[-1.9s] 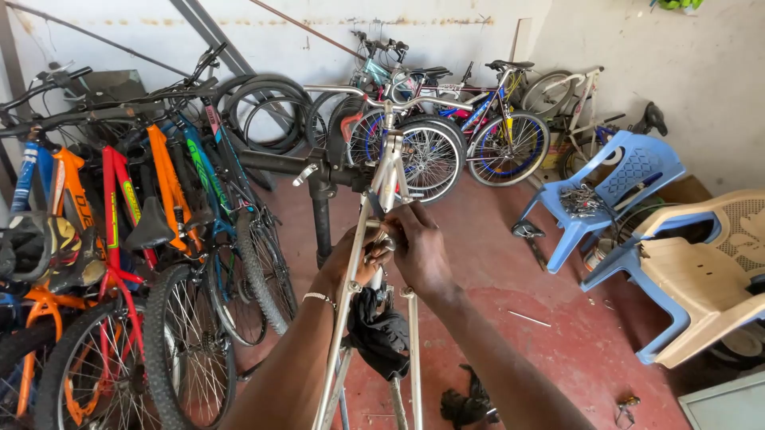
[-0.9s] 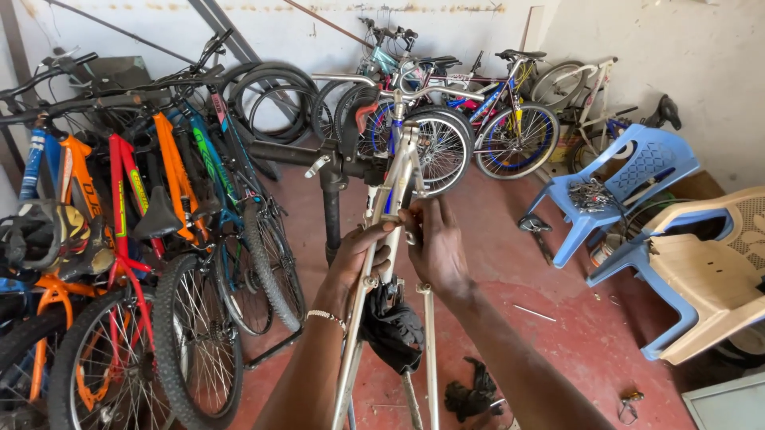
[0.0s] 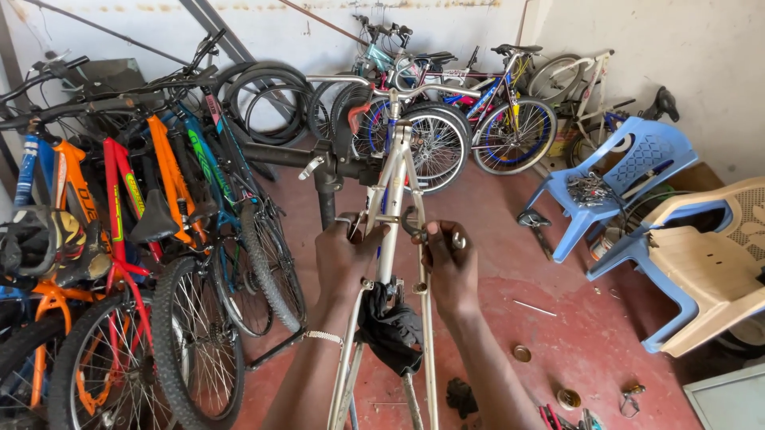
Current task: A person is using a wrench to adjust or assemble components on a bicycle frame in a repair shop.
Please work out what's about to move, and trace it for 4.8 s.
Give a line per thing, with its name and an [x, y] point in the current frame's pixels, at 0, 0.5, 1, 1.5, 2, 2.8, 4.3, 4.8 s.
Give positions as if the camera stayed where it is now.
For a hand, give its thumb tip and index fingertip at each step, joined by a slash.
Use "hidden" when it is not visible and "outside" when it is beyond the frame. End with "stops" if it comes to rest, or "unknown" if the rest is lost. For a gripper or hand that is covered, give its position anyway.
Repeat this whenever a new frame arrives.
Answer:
small silver open-end wrench: [458, 241] [452, 273] [431, 262] [457, 263] [431, 224] hidden [437, 254] [355, 276]
silver double open-end wrench: [355, 227] [334, 245] [372, 279] [359, 275] [361, 277] [343, 233] [322, 243] [314, 244]
L-shaped hex key: [344, 220] [322, 248] hidden hidden hidden hidden [327, 237] [317, 237]
dark curved brake arm: [412, 225] [413, 243] [396, 262] [399, 282] hidden hidden hidden hidden
left hand: [386, 229]/[367, 220] [359, 228]/[359, 229] [389, 275]/[392, 250] [376, 269]/[385, 253] [389, 269]/[387, 260] [371, 223]/[366, 238] [264, 219]/[315, 205] [279, 218]/[318, 209]
right hand: [434, 224]/[424, 230] [432, 254]/[426, 255] [409, 253]/[403, 258] [431, 253]/[412, 248] [395, 232]/[401, 212] [393, 230]/[392, 229] [403, 240]/[401, 237] [342, 276]/[333, 256]

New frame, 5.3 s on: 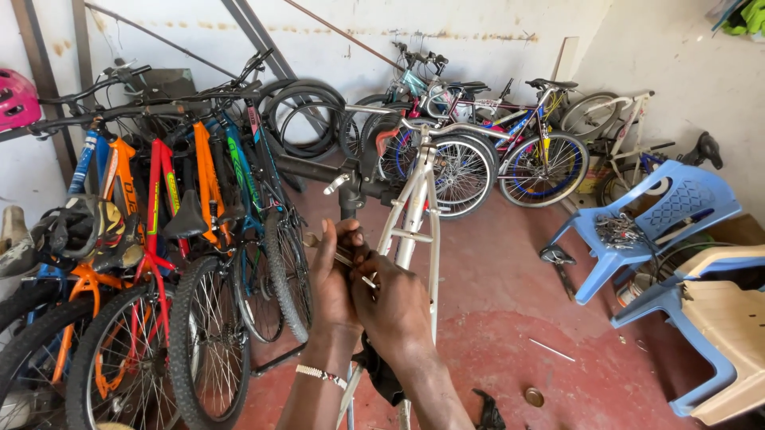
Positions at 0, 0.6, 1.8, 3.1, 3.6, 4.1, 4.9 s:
small silver open-end wrench: [368, 282] [373, 286] [492, 263] [482, 242] [483, 237] [480, 241] [480, 247]
silver double open-end wrench: [336, 253] [331, 242] [392, 231] [362, 209] [366, 214] [367, 218] [372, 227]
left hand: [326, 228]/[353, 227] [335, 223]/[365, 227] [460, 243]/[459, 224] [405, 207]/[416, 202] [416, 214]/[425, 205] [426, 220]/[433, 207] [432, 236]/[439, 216]
right hand: [363, 285]/[363, 278] [361, 287]/[356, 263] [461, 236]/[459, 256] [459, 240]/[445, 219] [455, 222]/[444, 214] [446, 225]/[442, 223] [473, 221]/[445, 254]

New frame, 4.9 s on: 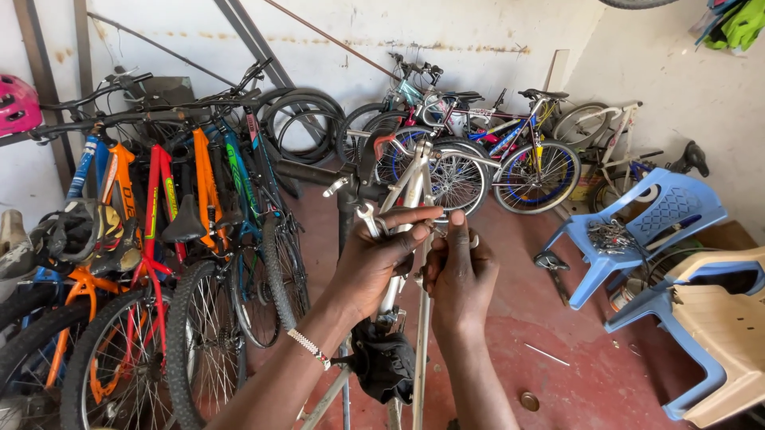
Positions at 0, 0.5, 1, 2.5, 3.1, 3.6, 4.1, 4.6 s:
small silver open-end wrench: [472, 241] [469, 238] [465, 239] [472, 253] [506, 295] [539, 338] [568, 376] [582, 341]
silver double open-end wrench: [371, 223] [382, 223] [383, 222] [403, 227] [409, 270] [519, 362] [518, 393] [544, 357]
L-shaped hex key: hidden hidden hidden [388, 224] [400, 247] [526, 386] outside hidden
left hand: [427, 231]/[434, 213] [435, 228]/[442, 209] [442, 224]/[437, 212] [434, 235]/[443, 224] [423, 263]/[442, 244] [541, 357]/[559, 344] [551, 380]/[540, 382] [577, 344]/[577, 380]
right hand: [465, 217]/[439, 249] [464, 214]/[442, 248] [458, 214]/[441, 247] [463, 227]/[443, 256] [499, 264]/[473, 286] [535, 364]/[525, 350] [553, 378]/[533, 376] [570, 333]/[552, 330]

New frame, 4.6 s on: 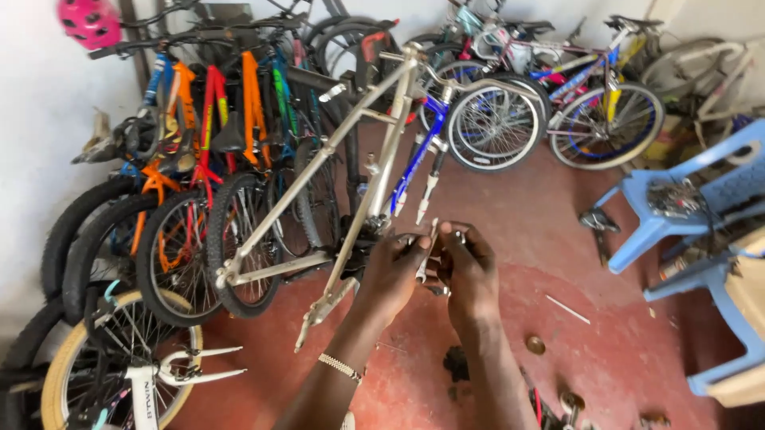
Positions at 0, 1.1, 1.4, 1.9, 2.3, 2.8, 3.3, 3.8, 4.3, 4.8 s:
small silver open-end wrench: [459, 238] [545, 408] [549, 379] [565, 372] hidden hidden hidden hidden hidden hidden
silver double open-end wrench: [427, 251] hidden hidden hidden [569, 372] [559, 380] [559, 380] hidden hidden hidden
L-shaped hex key: hidden [524, 390] [521, 352] hidden hidden hidden hidden [552, 337] [541, 340] [551, 341]
red grease jar: hidden outside outside outside outside outside outside [564, 371] [548, 376] [547, 392]
left hand: [444, 235]/[440, 269] [535, 370]/[540, 384] [536, 353]/[535, 363] [572, 354]/[564, 374] [580, 376]/[579, 400] [573, 388]/[573, 405] [653, 422]/outside [560, 338]/[566, 350] [552, 344]/[548, 357] [542, 341]/[543, 353]
right hand: [446, 228]/[434, 225] [556, 404]/[555, 395] [558, 381]/[560, 375] [569, 368]/[563, 365] [572, 391]/[568, 396] outside outside [556, 363]/[582, 363] [551, 387]/[577, 371] [591, 415]/[577, 411]

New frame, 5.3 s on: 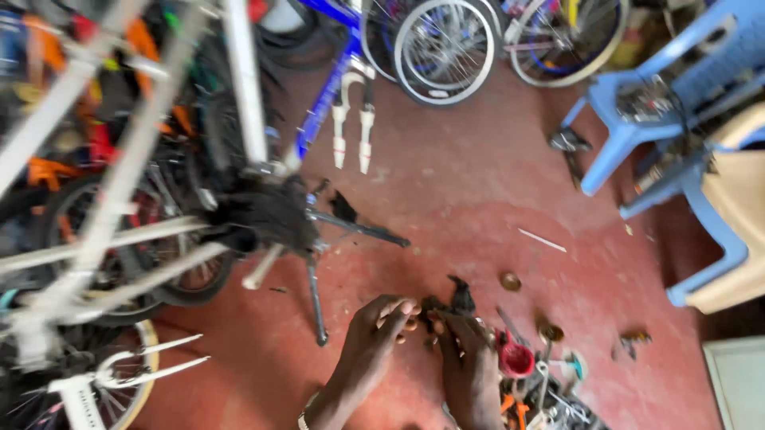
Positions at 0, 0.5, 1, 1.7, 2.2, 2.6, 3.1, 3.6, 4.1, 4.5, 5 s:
L-shaped hex key: [441, 256] [319, 183] outside outside outside outside outside outside outside outside outside
left hand: [405, 308]/[416, 309] [79, 166]/[156, 167] [12, 42]/[5, 4] [17, 51]/[4, 3] [41, 27]/[8, 6] outside [22, 26]/outside [27, 23]/outside outside outside outside
right hand: [437, 330]/[434, 314] [192, 119]/[182, 62] outside outside [81, 67]/[78, 40] [69, 60]/[71, 46] [68, 66]/[59, 41] [79, 61]/[67, 46] [43, 58]/[30, 43] [24, 40]/[20, 43] [119, 89]/[109, 66]

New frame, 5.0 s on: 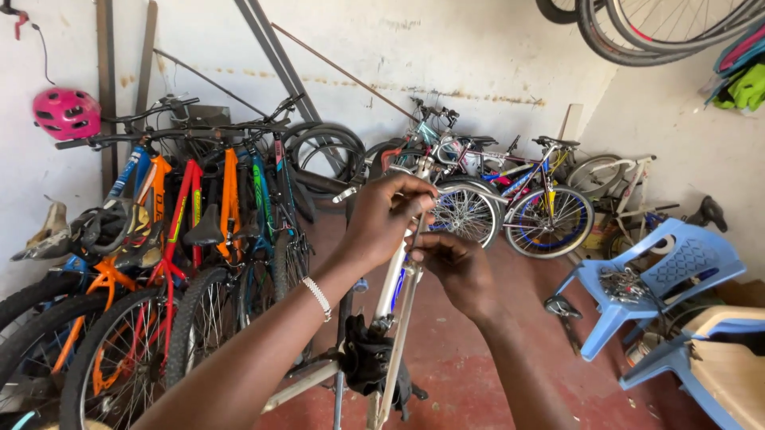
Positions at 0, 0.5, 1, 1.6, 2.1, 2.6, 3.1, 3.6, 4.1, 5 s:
L-shaped hex key: [418, 215] [364, 177] [366, 190] [359, 179] [355, 186] [371, 191] [362, 178] [359, 181] [350, 185] [352, 187]
left hand: [432, 199]/[435, 191] [383, 174]/[384, 166] [376, 187]/[380, 179] [370, 203]/[366, 201] [364, 212]/[371, 201] [372, 211]/[371, 203] [363, 208]/[364, 202] [367, 207]/[365, 201] [368, 212]/[361, 205] [367, 219]/[366, 212]
right hand: [412, 256]/[408, 243] [400, 231]/[399, 219] [390, 208]/[388, 198] [348, 185]/[372, 155] [365, 186]/[357, 175] [364, 193]/[377, 189] [353, 188]/[355, 182] [356, 192]/[359, 185] [352, 193]/[352, 183] [359, 202]/[357, 192]

